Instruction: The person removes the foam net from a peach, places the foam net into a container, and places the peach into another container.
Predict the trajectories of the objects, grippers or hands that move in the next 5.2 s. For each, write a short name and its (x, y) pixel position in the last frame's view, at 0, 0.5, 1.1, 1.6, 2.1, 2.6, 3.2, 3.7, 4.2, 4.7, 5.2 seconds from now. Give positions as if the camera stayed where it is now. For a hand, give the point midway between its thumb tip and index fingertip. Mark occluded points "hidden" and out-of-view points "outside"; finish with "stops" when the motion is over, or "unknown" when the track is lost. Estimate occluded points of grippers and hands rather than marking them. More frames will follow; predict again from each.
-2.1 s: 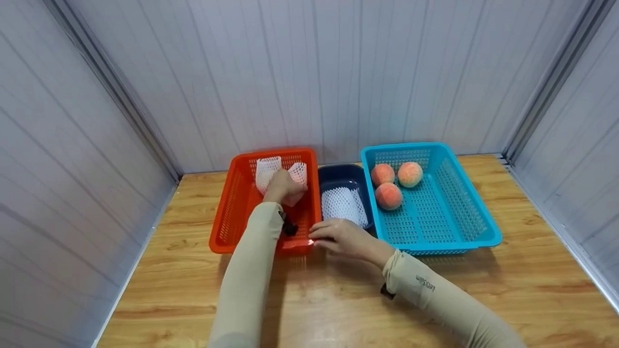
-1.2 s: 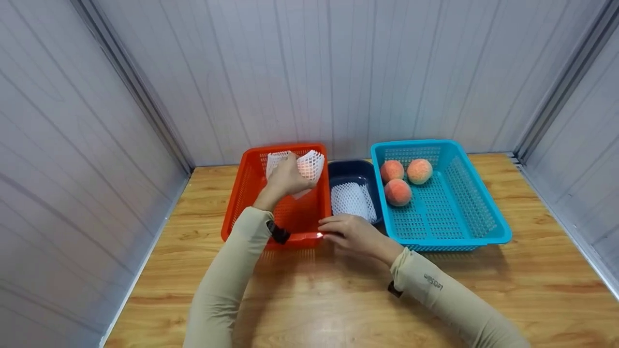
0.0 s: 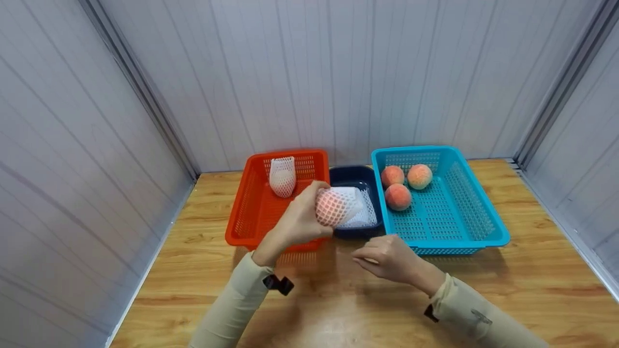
pink peach: (331, 208) (347, 236) (360, 266) (360, 275) (363, 275) (364, 275) (363, 270) (360, 268) stops
white foam net: (338, 207) (356, 235) (368, 266) (368, 275) (371, 276) (372, 276) (369, 270) (365, 267) stops
left hand: (329, 207) (346, 235) (360, 265) (358, 273) (364, 273) (364, 272) (361, 270) (359, 267) (353, 264) (332, 267) (334, 270)
right hand: (350, 258) (387, 253) (396, 256) (395, 258) (394, 259) (394, 258) (393, 260) (393, 261) (393, 262) (397, 267) (396, 269)

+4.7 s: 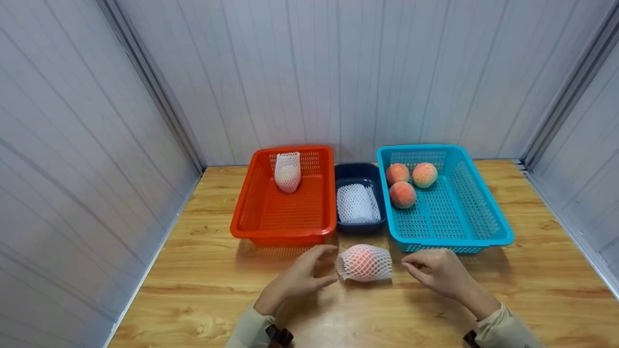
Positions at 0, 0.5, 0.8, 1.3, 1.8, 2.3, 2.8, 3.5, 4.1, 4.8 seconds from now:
pink peach: (362, 262) (362, 262) (362, 262) (363, 262) (363, 264) (364, 260) (370, 262) (371, 265) (371, 265) (380, 262)
left hand: (335, 261) (337, 264) (349, 259) (365, 259) (366, 262) (366, 258) (371, 260) stops
right hand: (400, 263) (398, 265) (397, 265) (397, 266) (397, 267) (396, 265) (391, 264) (382, 268) stops

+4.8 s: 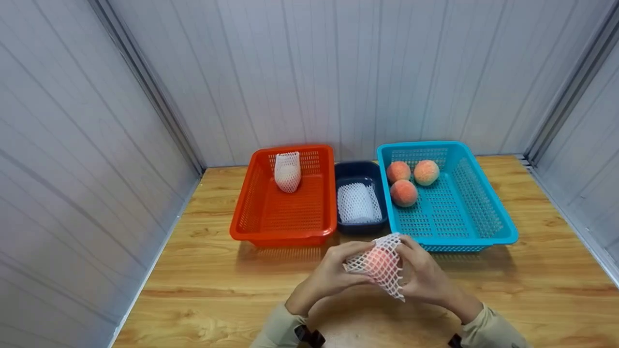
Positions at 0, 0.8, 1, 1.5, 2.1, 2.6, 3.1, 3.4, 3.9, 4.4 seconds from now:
pink peach: (381, 263) (399, 263) (404, 262) (414, 262) (427, 255) stops
white foam net: (377, 264) (381, 262) (380, 261) (374, 261) (368, 247) (363, 218) (363, 191) (364, 187) (367, 193) (370, 192)
left hand: (372, 261) (366, 256) (364, 254) (361, 249) (348, 239) (353, 221) (360, 194) (361, 188) (365, 197) (373, 196)
right hand: (381, 267) (398, 264) (400, 263) (411, 264) (425, 254) (425, 257) stops

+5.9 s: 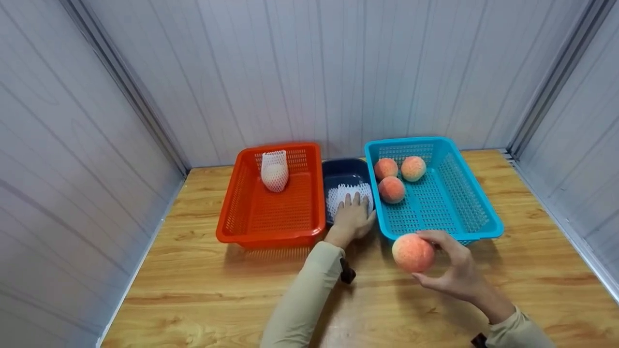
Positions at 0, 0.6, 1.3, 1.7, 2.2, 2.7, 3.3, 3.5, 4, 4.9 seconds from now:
pink peach: (413, 253) (413, 246) (418, 200) (418, 168) (415, 160) (417, 169) (415, 175) (415, 179) (415, 182) (415, 187)
left hand: (369, 201) (373, 196) (399, 235) stops
right hand: (412, 254) (412, 245) (413, 197) (413, 165) (409, 155) (411, 163) (410, 172) (410, 174) unknown

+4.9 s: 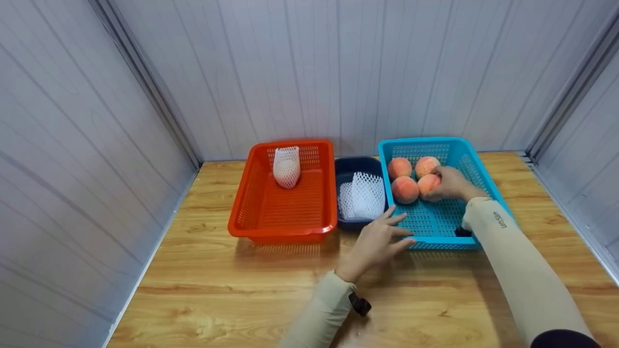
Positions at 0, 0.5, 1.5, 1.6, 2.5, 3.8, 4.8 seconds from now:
left hand: (412, 237) (412, 237) (412, 237) (412, 237) (406, 236) (383, 228) (325, 237)
right hand: (423, 183) (423, 183) (418, 170) (418, 166) (416, 170) (411, 235) (406, 244)

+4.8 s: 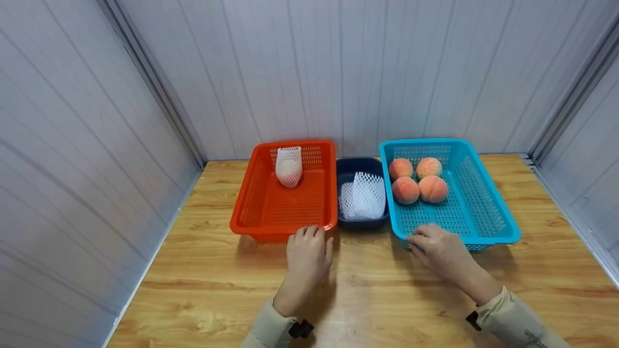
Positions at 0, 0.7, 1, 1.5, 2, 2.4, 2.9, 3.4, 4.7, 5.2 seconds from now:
pale peach in white foam net: (289, 168) (289, 168) (289, 168) (289, 168) (289, 168) (289, 168) (291, 167) (292, 166) (292, 160) (298, 149)
left hand: (325, 235) (312, 233) (303, 233) (302, 232) (303, 218) (288, 160) (283, 152) (286, 156) (290, 165) (298, 155)
right hand: (405, 243) (357, 224) (332, 221) (322, 227) stops

